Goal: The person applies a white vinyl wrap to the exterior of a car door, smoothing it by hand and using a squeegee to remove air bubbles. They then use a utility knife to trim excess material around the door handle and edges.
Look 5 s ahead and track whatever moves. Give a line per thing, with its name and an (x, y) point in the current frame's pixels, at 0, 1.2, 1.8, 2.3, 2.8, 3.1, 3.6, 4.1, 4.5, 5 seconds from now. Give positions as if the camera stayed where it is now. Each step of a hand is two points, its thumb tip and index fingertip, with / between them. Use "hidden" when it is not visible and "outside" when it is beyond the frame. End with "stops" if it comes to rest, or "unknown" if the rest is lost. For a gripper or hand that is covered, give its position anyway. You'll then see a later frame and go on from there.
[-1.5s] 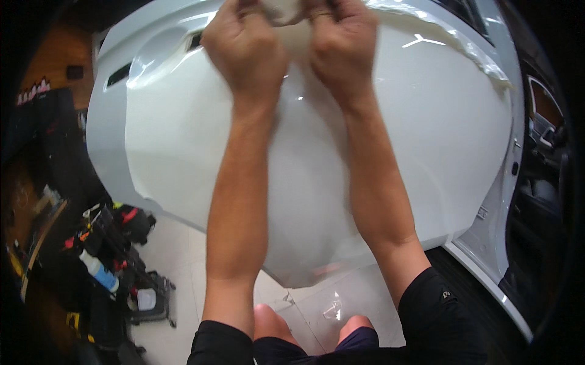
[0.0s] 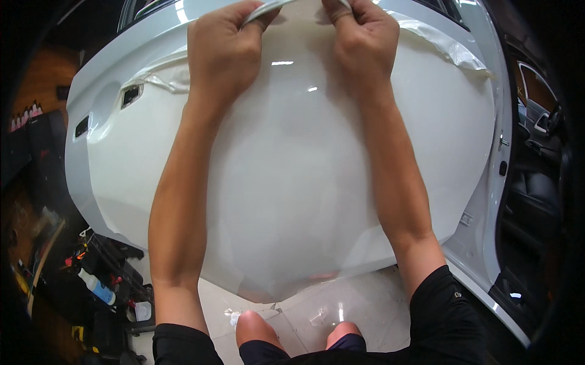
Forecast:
white vinyl wrap sheet: (292, 151) (313, 150) (340, 153) (379, 122) (396, 126) (409, 118) (402, 113) (405, 120) (392, 167) (396, 143)
left hand: (272, 6)/(268, 17) (271, 26)/(267, 28) outside (364, 2)/outside (369, 21)/(368, 15) (371, 42)/(388, 33) (381, 51)/(391, 47) (374, 56)/(388, 49) (365, 23)/(352, 16) (373, 1)/outside
right hand: outside/(319, 5) (325, 18)/(324, 20) (427, 8)/(423, 4) (439, 13)/(428, 21) (454, 27)/(440, 35) (455, 43)/(448, 56) (463, 57)/(457, 74) (459, 62)/(457, 81) (449, 63)/(450, 37) (486, 48)/(478, 49)

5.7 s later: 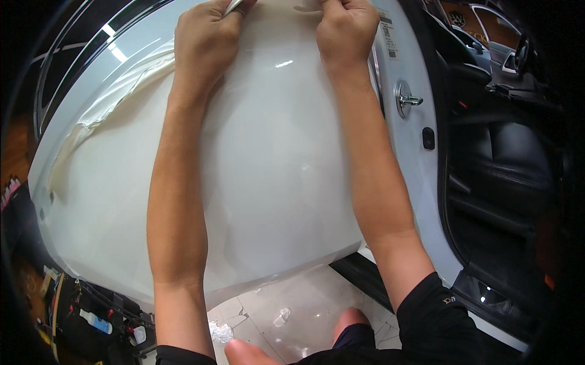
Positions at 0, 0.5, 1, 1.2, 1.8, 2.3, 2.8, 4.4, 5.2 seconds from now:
white vinyl wrap sheet: (229, 155) (225, 151) (222, 158) (235, 170) (238, 190) (238, 184) (247, 181) hidden hidden
left hand: outside/(244, 10) (236, 38)/(249, 19) (244, 52)/(262, 38) (244, 44)/(259, 26) (239, 26)/outside (256, 36)/(256, 31) (289, 36)/(283, 38) unknown
right hand: outside/(315, 7) (339, 9)/(316, 27) (349, 43)/(327, 62) (337, 28)/(323, 60) (305, 13)/(302, 41) (296, 4)/(289, 23) (309, 7)/(304, 39) (391, 360)/(390, 361) outside

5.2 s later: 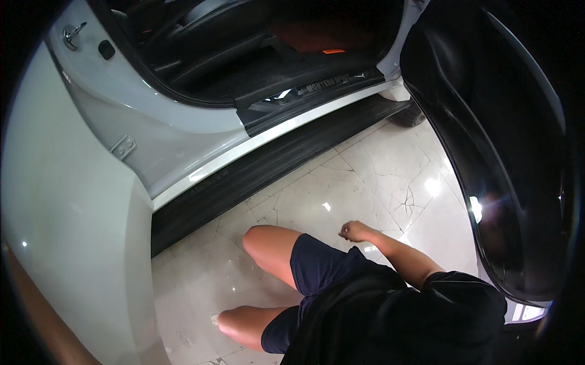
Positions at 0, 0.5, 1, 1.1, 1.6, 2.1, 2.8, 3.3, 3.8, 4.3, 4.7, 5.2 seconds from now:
right hand: (340, 235)/(343, 235) (340, 239)/(345, 242) (208, 230)/(201, 230) (188, 276)/(186, 280) (307, 260)/(297, 263) (209, 112)/(208, 120) unknown

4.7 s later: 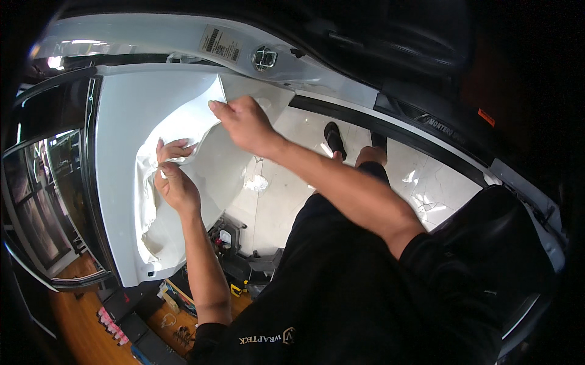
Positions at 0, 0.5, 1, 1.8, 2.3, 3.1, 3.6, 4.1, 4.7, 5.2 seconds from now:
white vinyl wrap sheet: (201, 173) (179, 175) (187, 170) (187, 179) (188, 181) (187, 173) (183, 183) (186, 179) (195, 190) (192, 175)
left hand: (161, 164)/(190, 152) (174, 163)/(196, 162) (177, 161)/(195, 156) (216, 92)/(241, 92) (225, 110)/(237, 115) (239, 109)/(242, 107) (229, 122)/(234, 116) (216, 114)/(231, 114) (225, 120)/(232, 133) (225, 134)/(228, 153)
right hand: (211, 107)/(231, 128) (220, 108)/(234, 138) (212, 91)/(224, 112) (227, 110)/(227, 126) (230, 125)/(234, 138) (221, 131)/(221, 80) (219, 135)/(218, 94) (235, 107)/(249, 106) (218, 97)/(231, 113) (229, 114)/(237, 132)

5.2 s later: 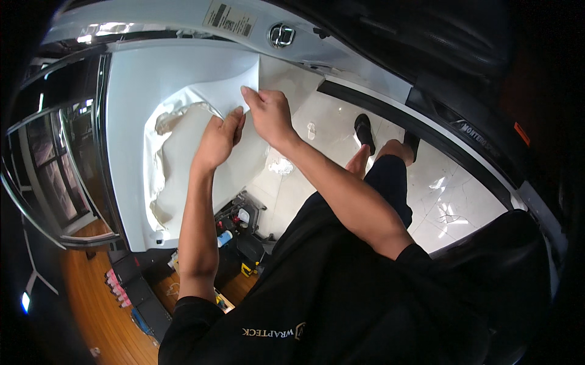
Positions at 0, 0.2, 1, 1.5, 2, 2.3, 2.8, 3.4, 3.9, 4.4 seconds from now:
white vinyl wrap sheet: (201, 146) (199, 148) (206, 151) (206, 147) (201, 148) (202, 149) (194, 161) (201, 159) (215, 141) (219, 127)
left hand: (239, 108)/(240, 128) (231, 91)/(256, 90) (256, 72)/(267, 83) (253, 80)/(259, 97) (249, 100)/(247, 121) (248, 101)/(253, 117) (254, 105)/(254, 114) (183, 95)/(190, 81) (187, 92)/(188, 90) (170, 106)/(180, 97)
right hand: (245, 88)/(252, 107) (248, 89)/(255, 109) (284, 65)/(287, 86) (250, 67)/(261, 82) (256, 94)/(265, 111) (257, 99)/(251, 120) (256, 105)/(249, 68) (258, 80)/(248, 70) (252, 88)/(240, 78) (250, 90)/(241, 84)

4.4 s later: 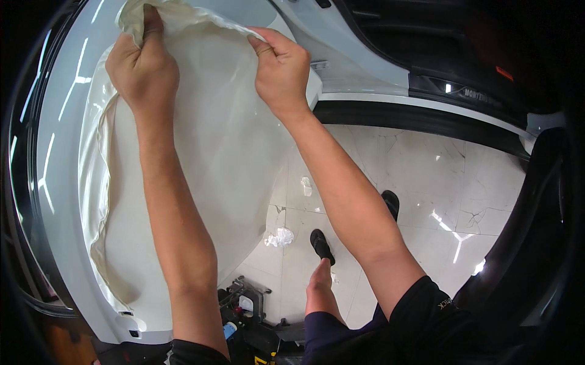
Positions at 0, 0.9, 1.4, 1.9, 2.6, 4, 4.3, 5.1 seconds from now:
white vinyl wrap sheet: (201, 160) (199, 153) (94, 277) (148, 322) (148, 322) (184, 201) (199, 164) (191, 163)
utility knife: hidden hidden hidden hidden hidden (323, 207) (304, 144) (243, 79)
left hand: (151, 15)/(162, 30) (158, 57)/(164, 53) (207, 83)/(181, 48) (270, 334)/(272, 332) (205, 332)/(204, 332) (252, 48)/outside (250, 16)/outside (252, 6)/outside
right hand: (258, 38)/(247, 27) (265, 58)/(250, 40) (331, 34)/(315, 19) (383, 145)/(390, 150) (258, 323)/(265, 318) (322, 230)/(314, 228) (302, 156)/(296, 158) (239, 87)/(238, 94)

